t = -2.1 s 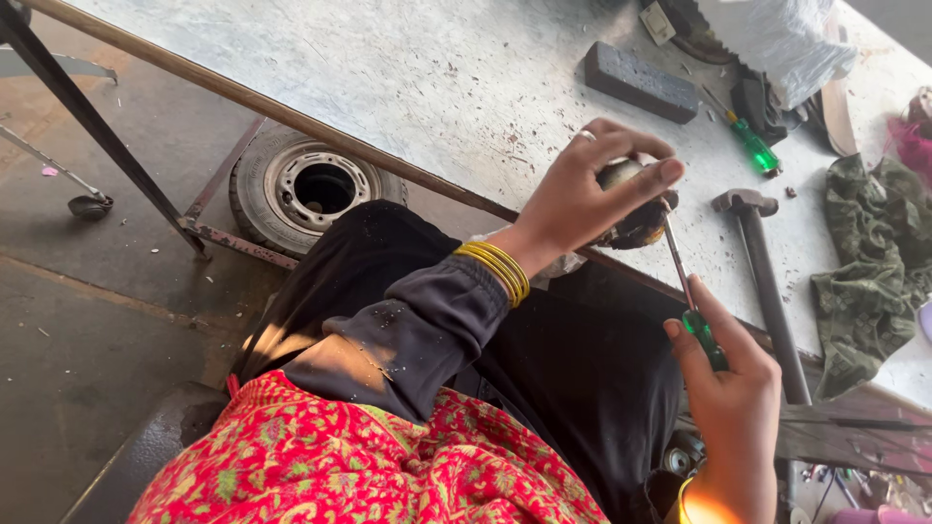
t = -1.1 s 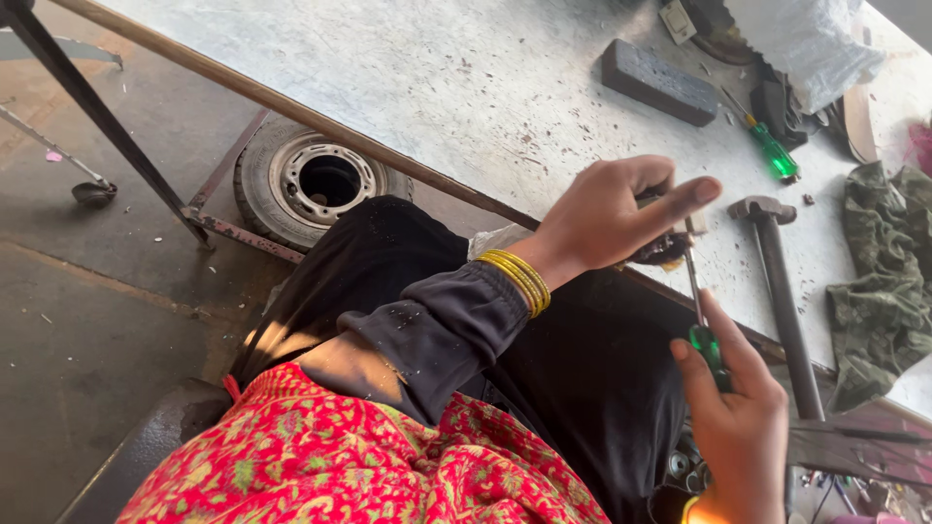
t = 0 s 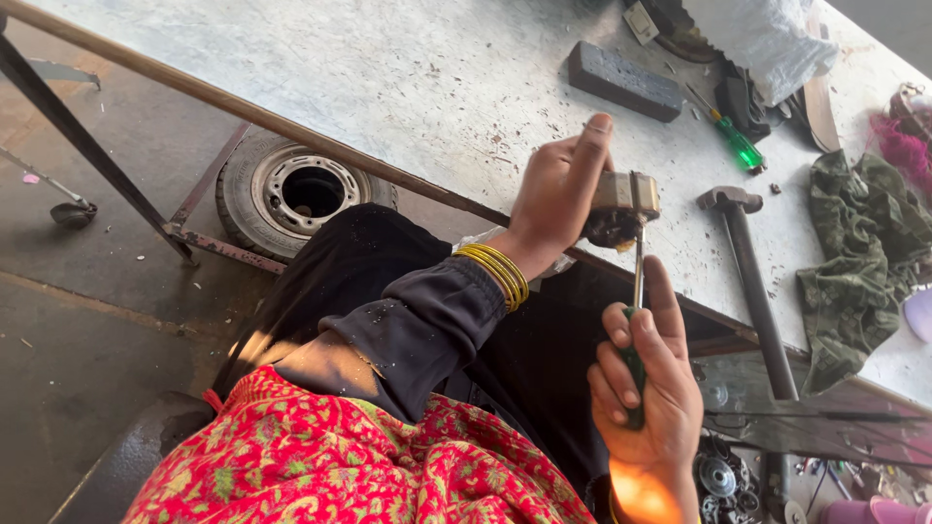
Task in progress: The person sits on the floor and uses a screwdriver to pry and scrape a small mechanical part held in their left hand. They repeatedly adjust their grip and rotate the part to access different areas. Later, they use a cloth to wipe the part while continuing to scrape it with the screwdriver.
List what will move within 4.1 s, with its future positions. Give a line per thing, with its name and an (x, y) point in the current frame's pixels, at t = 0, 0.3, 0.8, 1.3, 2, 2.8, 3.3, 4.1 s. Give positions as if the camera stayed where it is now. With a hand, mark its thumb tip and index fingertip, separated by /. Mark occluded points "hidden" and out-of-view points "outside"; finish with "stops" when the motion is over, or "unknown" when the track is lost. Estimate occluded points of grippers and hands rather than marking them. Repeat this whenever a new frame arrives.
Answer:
metal motor stator with copper windings: (619, 207) (619, 209) (621, 178) (622, 184) (656, 222) (665, 246) (655, 246) (665, 254)
long screwdriver with green handle: (636, 306) (637, 307) (710, 332) (693, 328) (693, 335) (707, 365) (678, 366) (718, 369)
left hand: (600, 126)/(598, 192) (620, 129)/(588, 192) (627, 103)/(601, 170) (670, 223)/(628, 139) (631, 281)/(682, 167) (712, 223)/(672, 211) (684, 160)/(654, 227) (716, 172)/(650, 225)
right hand: (647, 321)/(655, 264) (635, 318)/(646, 262) (696, 353)/(710, 298) (679, 350)/(695, 300) (678, 356)/(699, 306) (699, 393)/(708, 342) (677, 401)/(679, 345) (713, 405)/(723, 354)

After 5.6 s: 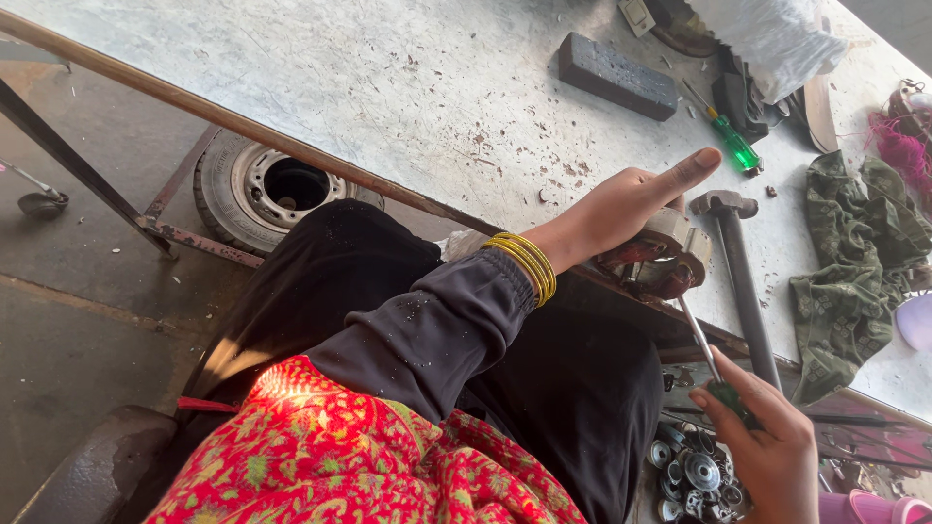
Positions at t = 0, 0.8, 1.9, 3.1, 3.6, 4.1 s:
metal motor stator with copper windings: (658, 255) (646, 255) (663, 233) (650, 236) (625, 232) (623, 234)
long screwdriver with green handle: (711, 367) (694, 368) (689, 366) (688, 363) (682, 343) (666, 350)
left hand: (710, 162)/(664, 238) (719, 168)/(676, 229) (692, 148)/(631, 201) (667, 119)/(689, 212) (668, 93)/(660, 210) (673, 108)/(646, 212)
right hand: (701, 401)/(717, 352) (712, 401)/(689, 354) (669, 393)/(693, 348) (674, 400)/(695, 353) (685, 387)/(695, 339) (672, 378)/(665, 332)

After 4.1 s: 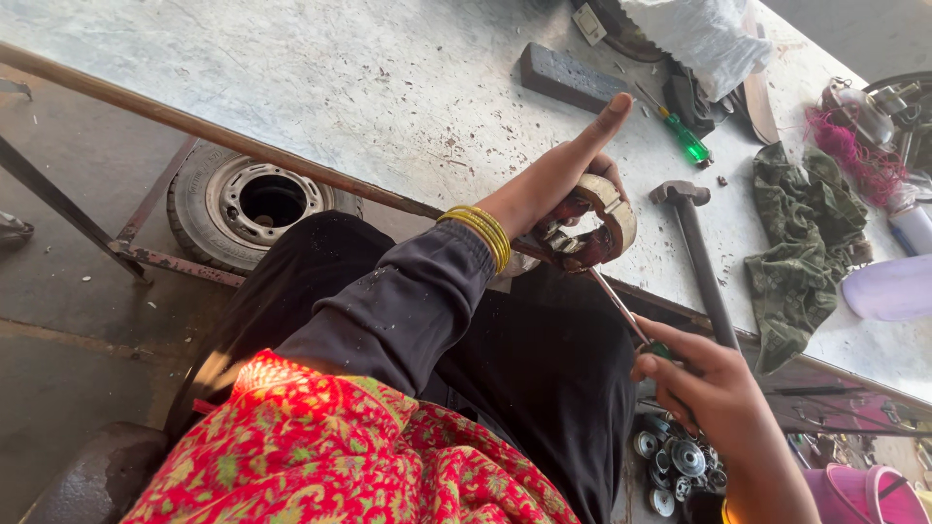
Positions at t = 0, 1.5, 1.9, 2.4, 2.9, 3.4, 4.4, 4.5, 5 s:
metal motor stator with copper windings: (585, 223) (608, 202) (616, 201) (605, 210) (586, 214) (585, 207) (573, 203) (574, 203) (578, 211)
long screwdriver with green handle: (638, 332) (582, 293) (674, 348) (638, 335) (642, 342) (623, 320) (606, 314) (610, 311) (627, 337)
left hand: (617, 101)/(606, 202) (654, 140)/(625, 191) (632, 107)/(606, 174) (641, 120)/(631, 179) (601, 101)/(604, 189) (608, 90)/(593, 181) (595, 72)/(587, 170) (594, 71)/(586, 170) (607, 84)/(592, 180)
right hand: (644, 358)/(635, 315) (595, 296)/(584, 277) (665, 373)/(663, 331) (631, 365)/(640, 323) (635, 375)/(647, 328) (618, 353)/(632, 313) (601, 350)/(615, 307) (604, 346)/(621, 301) (625, 369)/(635, 319)

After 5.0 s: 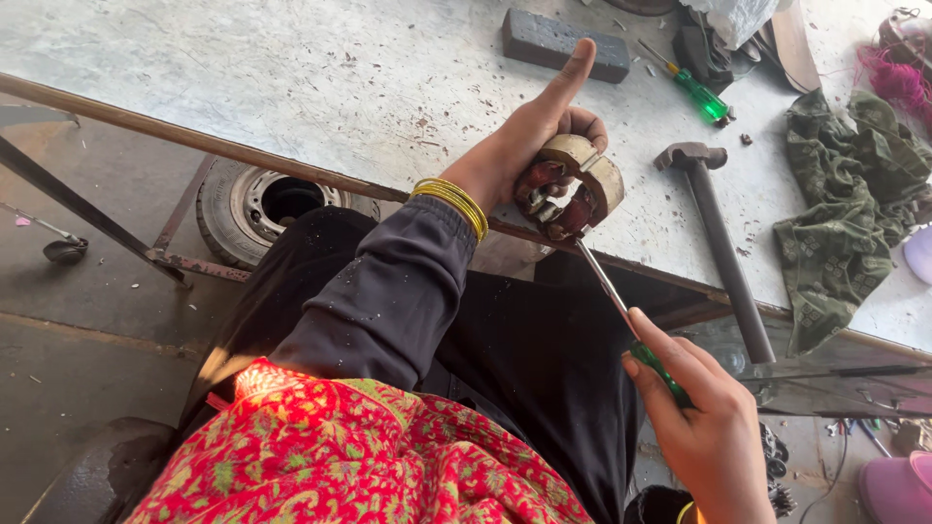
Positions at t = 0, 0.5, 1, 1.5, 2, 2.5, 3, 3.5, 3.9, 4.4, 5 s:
metal motor stator with copper windings: (568, 188) (573, 184) (573, 178) (583, 199) (600, 208) (600, 190) (603, 175) (591, 175) (587, 165) (588, 162) (562, 148)
long screwdriver with green handle: (629, 326) (603, 304) (592, 292) (585, 300) (608, 312) (579, 294) (572, 278) (584, 280) (543, 265) (566, 271) (558, 272)
left hand: (585, 39)/(584, 151) (588, 48)/(577, 147) (596, 48)/(585, 144) (603, 84)/(592, 175) (590, 89)/(608, 183) (605, 81)/(585, 170) (611, 73)/(596, 154) (569, 67)/(569, 155) (578, 63)/(564, 146) (581, 48)/(578, 129) (449, 16)/(574, 38)
right hand: (627, 361)/(636, 305) (604, 345)/(616, 294) (590, 342)/(605, 291) (590, 319)/(601, 263) (621, 346)/(634, 290) (599, 308)/(583, 291) (612, 286)/(584, 273) (623, 285)/(586, 282) (577, 269)/(547, 267) (598, 273)/(567, 263) (592, 265)/(558, 256)

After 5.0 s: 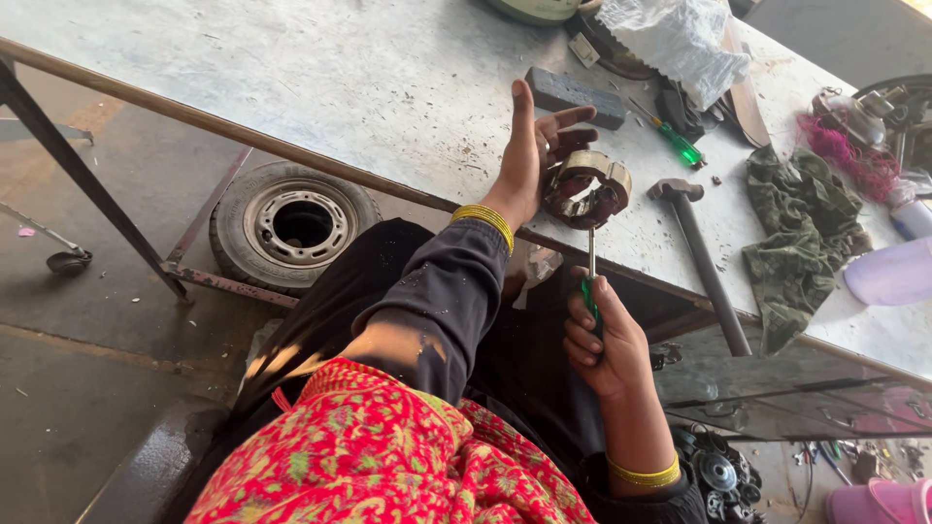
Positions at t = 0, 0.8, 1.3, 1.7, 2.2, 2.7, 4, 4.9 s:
metal motor stator with copper windings: (587, 189) (598, 183) (593, 176) (599, 187) (585, 198) (585, 198) (597, 192) (597, 205)
long screwdriver with green handle: (591, 277) (610, 254) (623, 254) (623, 254) (623, 254) (623, 254) (605, 273) (607, 291)
dark green patterned cloth: (801, 240) (801, 240) (776, 213) (829, 225) (725, 73) (428, 92) (535, 170) (553, 195)
left hand: (512, 90)/(592, 113) (628, 186)/(590, 148) (621, 201)/(593, 147) (602, 146)/(577, 124) (638, 75)/outside (529, 98)/(478, 43) (595, 145)/(589, 157) (621, 148)/(595, 155)
right hand: (608, 281)/(578, 274) (612, 264)/(607, 259) (739, 259)/(770, 244) (732, 236)/(760, 217) (683, 189)/(699, 133) (651, 283)/(663, 246) (611, 306)/(611, 279) (615, 319)/(602, 299)

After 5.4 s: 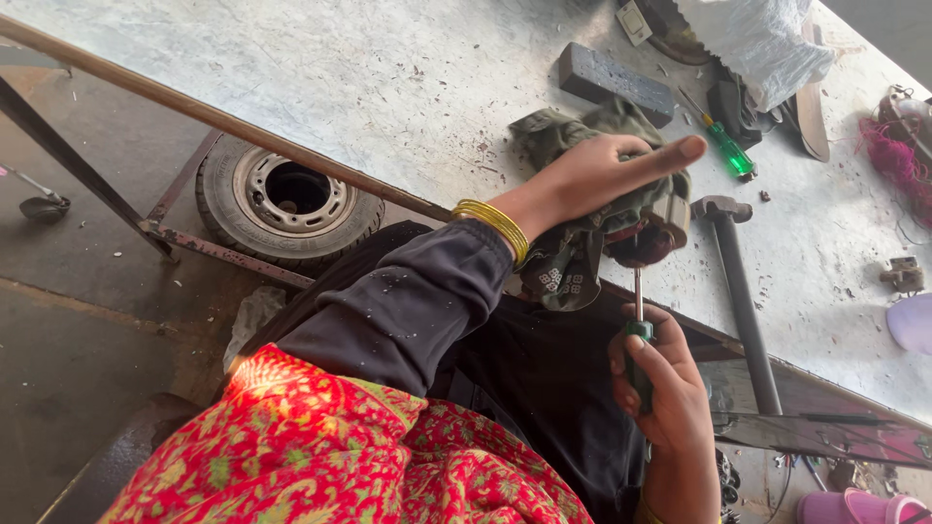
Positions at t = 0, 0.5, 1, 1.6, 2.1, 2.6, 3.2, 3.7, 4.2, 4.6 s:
metal motor stator with copper windings: (648, 229) (639, 227) (645, 226) (646, 243) (652, 238) (648, 236) (657, 235) (657, 245) (661, 245) (671, 228)
long screwdriver with green handle: (639, 323) (642, 340) (630, 335) (630, 341) (641, 346) (641, 355) (642, 355) (651, 356) (650, 352) (627, 337)
dark green patterned cloth: (594, 196) (585, 205) (589, 205) (599, 223) (602, 217) (589, 218) (592, 216) (599, 217) (605, 213) (612, 198)
left hand: (676, 164)/(642, 200) (676, 137)/(617, 186) (667, 130)/(603, 181) (675, 119)/(647, 198) (678, 122)/(622, 190) (694, 123)/(684, 148) (694, 161)/(651, 214) (680, 258)/(657, 164) (700, 251)/(657, 167) (699, 187)/(673, 192)
right hand: (639, 341)/(630, 312) (649, 360)/(642, 310) (630, 346)/(602, 328) (643, 349)/(605, 328) (653, 359)/(615, 344) (654, 367)/(620, 340) (658, 367)/(623, 351) (663, 367)/(637, 359) (663, 363)/(629, 344) (641, 343)/(614, 332)

